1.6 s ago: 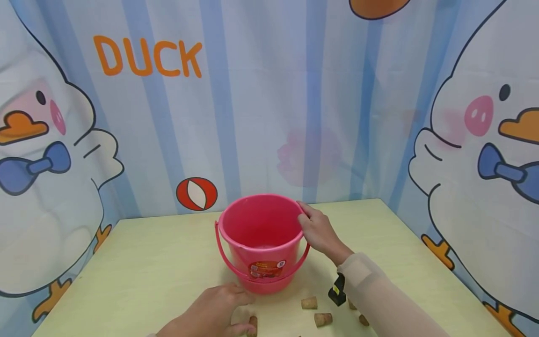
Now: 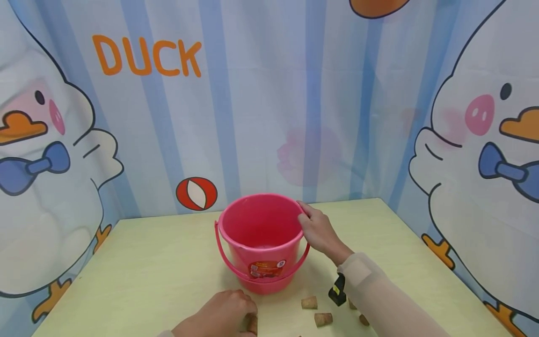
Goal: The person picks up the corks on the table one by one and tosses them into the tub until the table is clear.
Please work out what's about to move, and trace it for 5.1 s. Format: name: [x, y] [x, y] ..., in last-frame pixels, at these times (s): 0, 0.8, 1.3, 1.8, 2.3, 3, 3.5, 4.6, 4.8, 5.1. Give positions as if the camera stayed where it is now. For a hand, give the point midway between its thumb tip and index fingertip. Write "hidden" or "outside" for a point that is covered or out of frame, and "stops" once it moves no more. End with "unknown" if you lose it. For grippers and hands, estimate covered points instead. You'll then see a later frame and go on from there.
tan cork: [253, 324] [252, 323] [253, 323] [253, 319] [254, 314] [255, 306] [254, 302] [255, 286] [254, 282] [254, 277]
left hand: [256, 323] [255, 320] [256, 320] [258, 318] [261, 309] [264, 296] [264, 292] [262, 279] [261, 275] [261, 270]

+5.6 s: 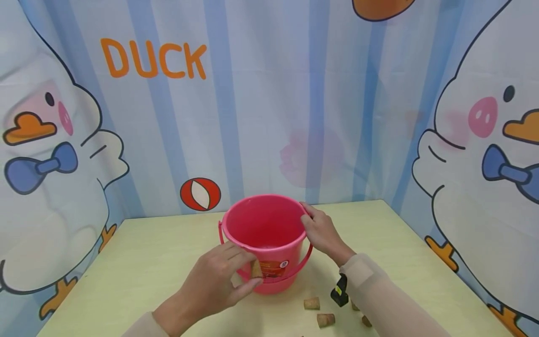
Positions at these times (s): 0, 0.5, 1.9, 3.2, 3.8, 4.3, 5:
tan cork: [257, 269] [257, 261] [258, 238] hidden hidden hidden hidden
left hand: [264, 261] [262, 255] [261, 238] [262, 225] [252, 219] [243, 214] [234, 206]

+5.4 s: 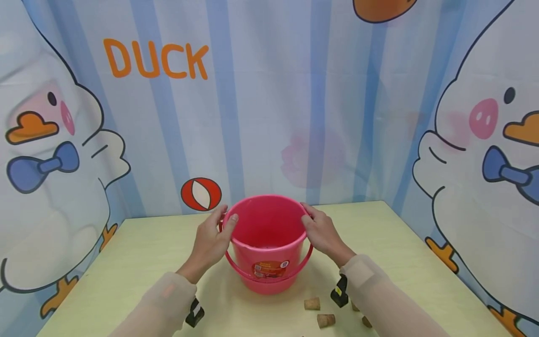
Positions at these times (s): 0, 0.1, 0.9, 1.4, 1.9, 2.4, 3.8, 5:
right hand: [298, 205] [298, 205] [298, 205] [298, 205] [300, 202] [302, 207] [302, 238] [292, 291]

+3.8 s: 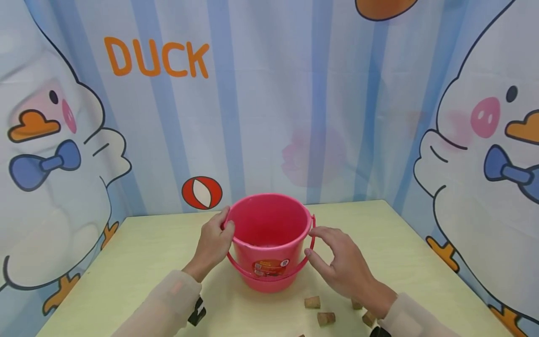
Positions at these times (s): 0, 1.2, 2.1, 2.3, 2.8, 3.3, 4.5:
tan cork: [302, 335] [302, 335] hidden hidden [302, 333] hidden [296, 303]
right hand: [302, 236] [293, 290] [290, 322] [289, 326] [290, 331] [291, 330] [292, 297]

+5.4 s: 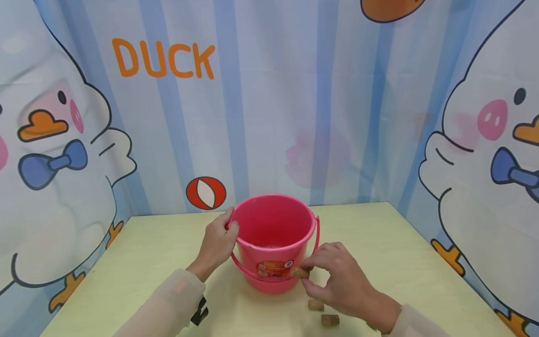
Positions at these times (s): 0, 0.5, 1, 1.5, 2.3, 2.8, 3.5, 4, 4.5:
tan cork: [300, 273] [301, 265] [300, 257] [298, 250] [294, 234] [290, 228] [286, 233] hidden hidden
right hand: [295, 268] [296, 261] [296, 252] [293, 246] [290, 233] [287, 229] [285, 228] [289, 226] [293, 226]

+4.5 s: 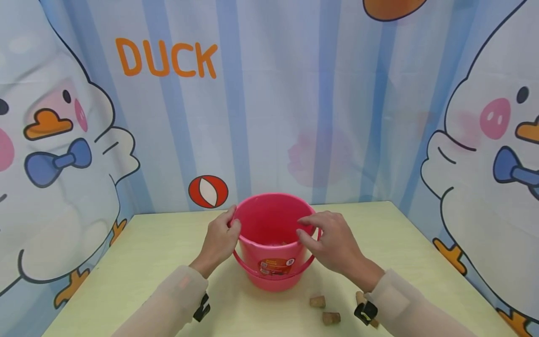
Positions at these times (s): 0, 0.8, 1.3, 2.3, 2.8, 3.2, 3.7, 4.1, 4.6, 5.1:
tan cork: [331, 317] [331, 317] [331, 317] [331, 317] [331, 317] [331, 317] [329, 318] [329, 318] [326, 302] [322, 288]
right hand: [295, 224] [304, 233] [308, 247] [309, 278] [316, 294] [319, 302] [320, 308] [321, 308] [319, 297] [315, 284]

